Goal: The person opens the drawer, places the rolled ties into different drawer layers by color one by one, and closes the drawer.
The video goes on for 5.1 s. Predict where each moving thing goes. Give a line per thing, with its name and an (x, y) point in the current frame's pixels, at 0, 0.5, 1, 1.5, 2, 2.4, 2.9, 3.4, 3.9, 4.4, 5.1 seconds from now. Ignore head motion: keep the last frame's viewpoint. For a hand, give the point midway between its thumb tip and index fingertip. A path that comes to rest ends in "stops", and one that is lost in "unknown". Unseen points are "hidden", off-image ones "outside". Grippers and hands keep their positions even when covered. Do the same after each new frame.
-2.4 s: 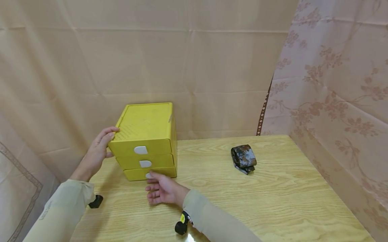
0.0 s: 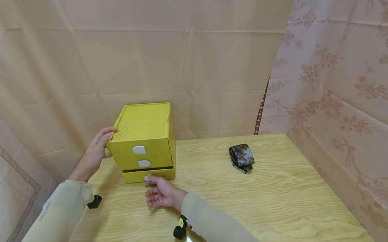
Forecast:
yellow plastic drawer with white handle: (147, 175) (148, 176) (148, 178) (147, 179) (147, 180) (147, 182) (147, 183) (146, 185) (146, 187) (145, 191) (144, 195)
right hand: (146, 180) (146, 181) (145, 184) (145, 188) (144, 192) (143, 195) (144, 198) (143, 201) (142, 208) (141, 215) (141, 223)

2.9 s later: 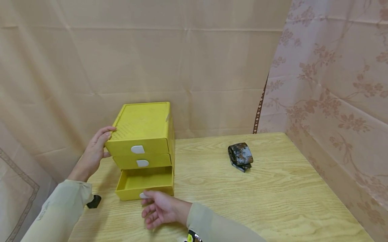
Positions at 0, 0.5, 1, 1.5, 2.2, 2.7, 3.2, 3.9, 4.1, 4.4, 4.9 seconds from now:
yellow plastic drawer with white handle: (145, 183) (145, 184) (144, 187) (144, 191) (143, 194) (142, 197) stops
right hand: (143, 198) (142, 201) (141, 207) (140, 214) (140, 222) (138, 231) (137, 233) (138, 234) (137, 234) (137, 234) (135, 236)

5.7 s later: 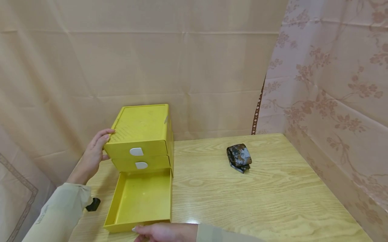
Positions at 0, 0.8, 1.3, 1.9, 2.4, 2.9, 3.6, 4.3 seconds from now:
right hand: (135, 239) outside (168, 238) (201, 193) (219, 161) (233, 148) (237, 143) (238, 145)

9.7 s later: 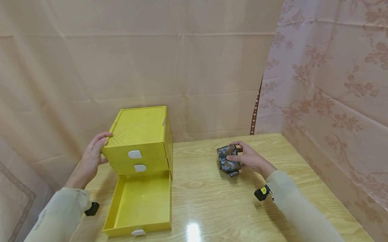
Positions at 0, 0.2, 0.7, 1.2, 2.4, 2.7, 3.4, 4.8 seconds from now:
rolled dark floral tie: (229, 160) (225, 161) (220, 162) (217, 164) (215, 165) (214, 164) (213, 165) (209, 164)
right hand: (229, 150) (226, 151) (220, 153) (217, 154) (215, 155) (214, 155) (213, 155) (210, 154)

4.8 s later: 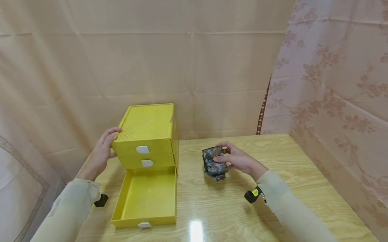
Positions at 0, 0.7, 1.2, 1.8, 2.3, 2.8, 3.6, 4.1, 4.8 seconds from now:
rolled dark floral tie: (215, 162) (214, 161) (213, 160) (211, 160) (210, 161) (210, 161) (207, 163) (201, 165) (191, 172)
right hand: (216, 152) (216, 150) (216, 149) (214, 149) (213, 150) (213, 150) (209, 152) (204, 154) (193, 160)

